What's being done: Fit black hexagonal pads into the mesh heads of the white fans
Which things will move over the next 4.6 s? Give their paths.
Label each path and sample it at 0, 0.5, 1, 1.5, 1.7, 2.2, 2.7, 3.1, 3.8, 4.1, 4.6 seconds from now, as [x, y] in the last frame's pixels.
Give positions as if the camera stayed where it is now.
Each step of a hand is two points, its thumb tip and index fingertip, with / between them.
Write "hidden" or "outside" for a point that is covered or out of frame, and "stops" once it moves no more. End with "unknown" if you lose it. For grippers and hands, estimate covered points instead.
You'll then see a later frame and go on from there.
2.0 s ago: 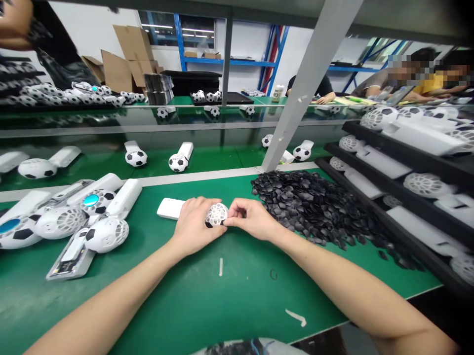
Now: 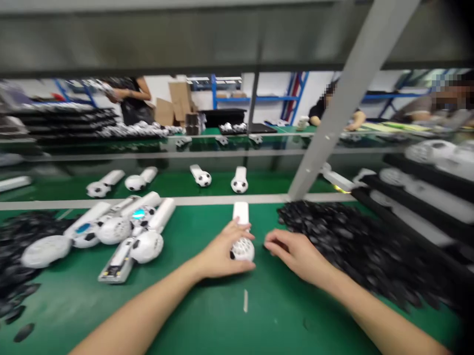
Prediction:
left hand: [251, 272]/[256, 241] [251, 268]/[255, 242] [251, 270]/[255, 242] [250, 270]/[255, 244] [250, 266]/[251, 240] [234, 271]/[245, 240] [234, 265]/[245, 238] [235, 264]/[244, 238] [235, 264]/[245, 240] [236, 264]/[245, 240] [243, 259]/[246, 239]
right hand: [268, 245]/[266, 252] [261, 257]/[253, 257] [251, 262]/[259, 263] [263, 247]/[264, 241] [268, 250]/[264, 246] [266, 249]/[261, 251] [263, 250]/[257, 249] [251, 255]/[248, 256] [256, 255]/[249, 256] [252, 257]/[249, 260] [246, 253]/[248, 257]

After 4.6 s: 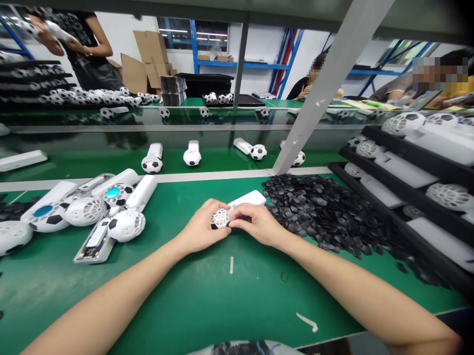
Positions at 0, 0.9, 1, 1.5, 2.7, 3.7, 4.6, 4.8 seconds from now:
white soccer-ball handheld fan: [228, 213] [268, 158] stops
white soccer-ball handheld fan: [193, 154] [210, 147] [213, 149] [213, 166] [234, 216] [234, 216] [232, 212] [232, 213]
left hand: [228, 228]/[232, 211] [228, 151]/[226, 144] [228, 154]/[226, 153] [222, 187]/[222, 173] [243, 229]/[233, 200] [238, 227]/[236, 200] [224, 221]/[242, 199] [228, 224]/[242, 199]
right hand: [231, 224]/[233, 227] [267, 215]/[265, 211] [268, 221]/[264, 216] [273, 219]/[269, 220] [264, 207]/[259, 209] [255, 208]/[256, 201] [255, 219]/[250, 220] [258, 218]/[251, 214]

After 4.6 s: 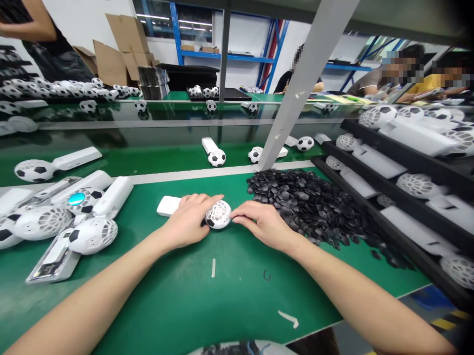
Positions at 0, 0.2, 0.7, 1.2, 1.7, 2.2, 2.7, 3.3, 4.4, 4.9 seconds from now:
black hexagonal pad: [233, 217] [238, 215] [231, 223] [224, 219] [224, 222] [220, 226] [206, 225] hidden hidden hidden
left hand: [205, 222]/[224, 198] [209, 225]/[224, 198] [229, 231]/[223, 197] [228, 224]/[223, 199] [227, 229]/[226, 201] [226, 233]/[227, 204] [215, 231]/[226, 208] [224, 230]/[229, 213] [228, 246]/[229, 217] [214, 236]/[223, 207]
right hand: [236, 219]/[231, 220] [238, 218]/[231, 214] [234, 221]/[233, 223] [227, 219]/[230, 217] [248, 191]/[246, 190] [251, 202]/[250, 204] [231, 221]/[230, 224] [222, 222]/[225, 225] [251, 217]/[249, 218] unknown

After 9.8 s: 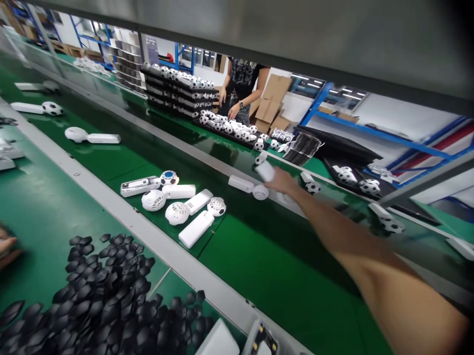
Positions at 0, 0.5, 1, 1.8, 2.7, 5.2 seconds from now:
white handheld fan: [264, 171] [259, 242] hidden hidden hidden hidden
white handheld fan: [250, 187] [307, 252] outside hidden hidden hidden
white handheld fan: [164, 196] [164, 196] [164, 196] [164, 196] [209, 224] hidden
white handheld fan: [186, 208] [186, 208] [186, 208] [186, 208] [221, 231] hidden

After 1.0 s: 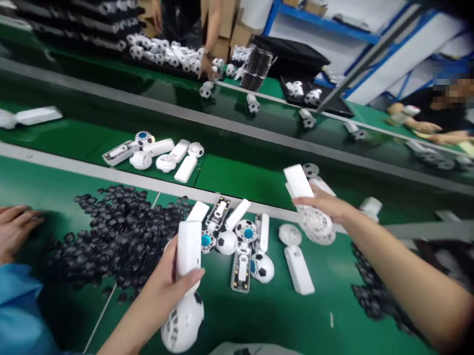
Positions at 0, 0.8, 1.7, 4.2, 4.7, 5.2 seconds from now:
white handheld fan: [186, 291] [217, 302] [205, 282] hidden hidden hidden
white handheld fan: [310, 207] [285, 276] [299, 320] stops
white handheld fan: [149, 155] [149, 155] [173, 159] [309, 280] stops
white handheld fan: [171, 158] [171, 158] [194, 168] hidden hidden [311, 264]
left hand: [196, 263]/[182, 234] [222, 280]/[202, 248] [179, 174]/[178, 161] unknown
right hand: [291, 198]/[292, 181] [288, 258]/[291, 240] [199, 191]/[196, 170] unknown

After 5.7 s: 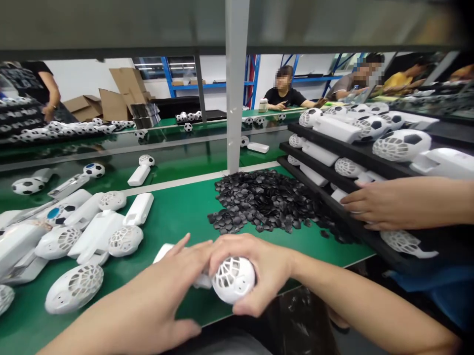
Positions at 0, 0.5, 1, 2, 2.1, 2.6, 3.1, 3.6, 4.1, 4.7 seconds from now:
white handheld fan: [221, 276] [186, 210] [195, 215] stops
left hand: [193, 306]/[223, 247] [191, 221]/[185, 198] [186, 227]/[192, 205] [202, 223]/[199, 206] [202, 223]/[198, 206] [203, 223]/[200, 207] [188, 219]/[204, 202] [187, 220]/[205, 205] [208, 234]/[205, 205] [207, 233]/[205, 207]
right hand: [240, 317]/[215, 279] [212, 209]/[210, 207] [222, 207]/[212, 206] [203, 221]/[201, 209] [204, 221]/[201, 203] [206, 218]/[206, 203] [217, 228]/[216, 224] [214, 218]/[210, 221] [210, 224]/[211, 227] [216, 222]/[215, 218]

